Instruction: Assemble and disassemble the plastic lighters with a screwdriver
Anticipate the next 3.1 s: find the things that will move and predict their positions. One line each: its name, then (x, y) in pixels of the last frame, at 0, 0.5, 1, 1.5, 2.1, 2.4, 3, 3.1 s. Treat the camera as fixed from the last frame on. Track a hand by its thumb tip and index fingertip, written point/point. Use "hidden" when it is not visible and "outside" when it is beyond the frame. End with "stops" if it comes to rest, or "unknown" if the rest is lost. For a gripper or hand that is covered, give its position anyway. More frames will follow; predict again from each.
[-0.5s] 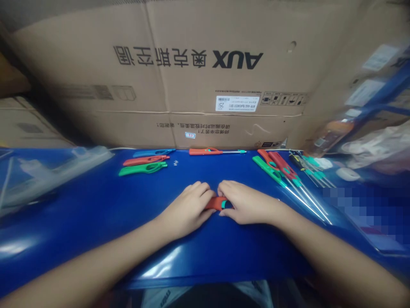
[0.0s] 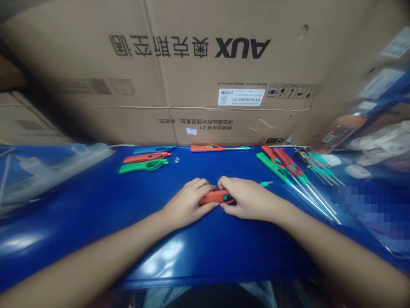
orange lighter: (215, 197) (215, 188) (212, 190) (204, 184) (203, 185) (202, 185) (199, 175) (201, 176)
lighter inner mechanism with metal tube: hidden hidden (217, 194) (223, 190) (228, 181) (229, 180) (222, 175) (220, 180)
left hand: (218, 203)/(219, 194) (211, 193)/(210, 190) (204, 195)/(207, 193) (201, 192)/(202, 190) (209, 191)/(202, 193) (209, 191)/(201, 193) (218, 186)/(215, 187) (218, 186)/(213, 190)
right hand: (225, 205)/(222, 194) (225, 188)/(226, 185) (227, 194)/(221, 194) (225, 190)/(226, 193) (228, 179)/(234, 184) (227, 179)/(233, 184) (220, 173)/(227, 180) (215, 185)/(224, 183)

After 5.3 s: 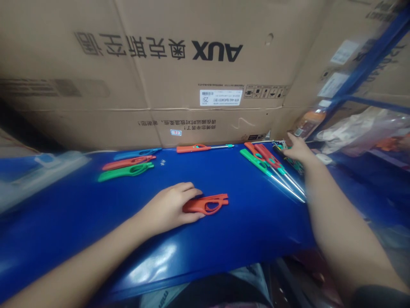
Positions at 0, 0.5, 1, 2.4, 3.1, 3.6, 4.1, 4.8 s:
orange lighter: (202, 205) (202, 204) (201, 198) hidden (138, 175) (125, 174) stops
orange lighter: (193, 148) (193, 148) (193, 148) (188, 185) (194, 186) (197, 194) (203, 203) (207, 207)
lighter inner mechanism with metal tube: (282, 147) (286, 149) (290, 151) hidden hidden hidden hidden hidden
green lighter shell: (125, 172) (125, 172) (125, 172) (125, 172) (138, 164) (130, 165) stops
left hand: (200, 215)/(203, 197) (197, 212)/(202, 202) (201, 203)/(204, 193) unknown

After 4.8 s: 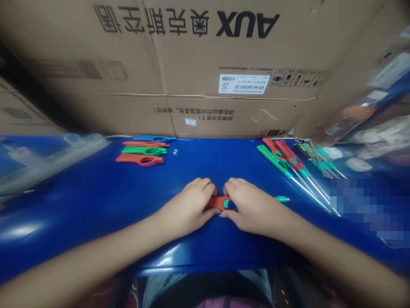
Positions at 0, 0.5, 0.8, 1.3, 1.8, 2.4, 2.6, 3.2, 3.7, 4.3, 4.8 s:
orange lighter: (218, 203) (219, 206) (217, 202) (218, 196) (213, 180) (210, 183) (209, 184) (208, 180) (193, 164) (207, 179) (209, 195)
lighter inner mechanism with metal tube: hidden hidden hidden hidden (238, 202) (227, 186) (230, 182) (243, 170) (237, 155) (230, 179) (232, 187)
left hand: (217, 210)/(215, 202) (217, 211)/(215, 205) (218, 210)/(216, 201) (219, 203)/(219, 195) (214, 185)/(212, 181) (216, 198)/(209, 183) (214, 195)/(213, 183) (211, 186)/(213, 181) (212, 174)/(208, 170) (217, 191)/(219, 183) (210, 200)/(205, 197)
right hand: (224, 214)/(229, 204) (224, 218)/(230, 206) (222, 212)/(230, 202) (223, 207)/(229, 195) (225, 194)/(230, 182) (234, 182)/(232, 186) (230, 180)/(233, 186) (232, 170)/(238, 181) (236, 156)/(239, 166) (226, 185)/(218, 179) (226, 212)/(235, 197)

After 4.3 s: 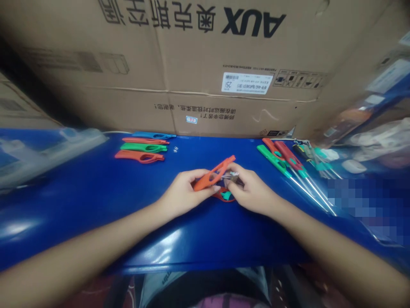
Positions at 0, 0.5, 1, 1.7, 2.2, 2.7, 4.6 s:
orange lighter: (211, 176) (212, 193) (212, 192) (216, 196) (213, 192) (216, 191) (146, 133)
lighter inner mechanism with metal tube: (231, 177) (233, 186) (237, 195) (235, 178) (305, 136) (314, 138) hidden
green lighter: (272, 158) (272, 158) (272, 158) (272, 158) (272, 158) (272, 158) (217, 190)
orange lighter: (272, 147) (272, 147) (272, 147) (272, 147) (272, 147) (272, 147) (208, 172)
red lighter: (288, 154) (288, 154) (288, 154) (288, 154) (288, 154) (288, 154) (221, 166)
left hand: (219, 189)/(220, 181) (211, 199)/(206, 195) (215, 204)/(210, 194) (214, 203)/(214, 194) (207, 196)/(210, 188) (210, 195)/(216, 186) (146, 138)/(142, 135)
right hand: (228, 184)/(219, 177) (227, 210)/(236, 196) (230, 213)/(228, 202) (227, 184)/(236, 186) (301, 138)/(300, 143) (303, 134)/(307, 132) (220, 202)/(211, 169)

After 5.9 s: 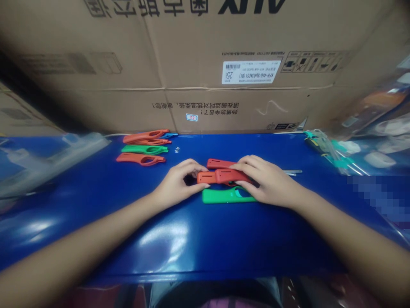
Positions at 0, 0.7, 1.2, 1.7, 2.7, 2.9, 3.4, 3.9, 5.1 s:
green lighter: (225, 196) (228, 205) (224, 197) (222, 204) (223, 195) (223, 189) (221, 200) (214, 206) (213, 209)
orange lighter: (211, 178) (222, 182) (222, 182) (226, 186) (222, 181) (221, 176) (216, 173) stops
red lighter: (232, 175) (234, 173) (234, 175) (232, 175) (220, 169) (218, 165) (214, 161) stops
red lighter: (223, 165) (225, 164) (226, 163) (227, 161) (226, 152) stops
left hand: (208, 185)/(208, 174) (216, 219)/(217, 201) (207, 193)/(212, 190) (209, 206)/(221, 187) (221, 201)/(217, 172) (218, 195)/(213, 168) (216, 206)/(217, 200) (216, 212)/(211, 215) (221, 226)/(213, 224)
right hand: (238, 181)/(230, 171) (238, 177)/(234, 173) (245, 177)/(246, 177) (241, 179)/(233, 173) (230, 206)/(233, 190) (232, 196)/(236, 178) (227, 205)/(234, 201) (225, 214)/(233, 209) (228, 218)/(240, 212)

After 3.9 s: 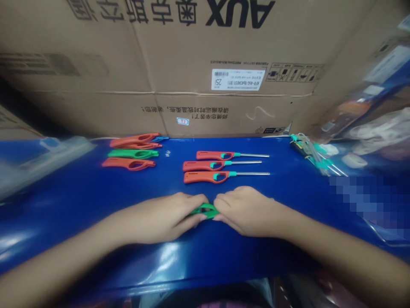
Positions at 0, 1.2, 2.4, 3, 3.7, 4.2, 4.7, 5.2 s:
green lighter: (204, 210) (201, 214) (171, 205) (186, 206) (199, 206) stops
orange lighter: (206, 177) (206, 177) (206, 177) (206, 177) (208, 178) (204, 197) (191, 187) (197, 192)
red lighter: (204, 166) (204, 166) (204, 166) (204, 166) (204, 166) (204, 166) (204, 166) (202, 178)
left hand: (206, 217)/(201, 219) (210, 230)/(203, 229) (178, 226)/(182, 225) (203, 219)/(194, 215) (199, 193)/(208, 181) (199, 204)/(205, 192) (192, 194)/(199, 185) (196, 184)/(200, 165)
right hand: (214, 218)/(223, 212) (217, 222)/(230, 215) (239, 198)/(248, 202) (229, 202)/(236, 204) (233, 178)/(231, 172) (222, 202)/(222, 192) (236, 174)/(231, 170) (238, 173)/(232, 176)

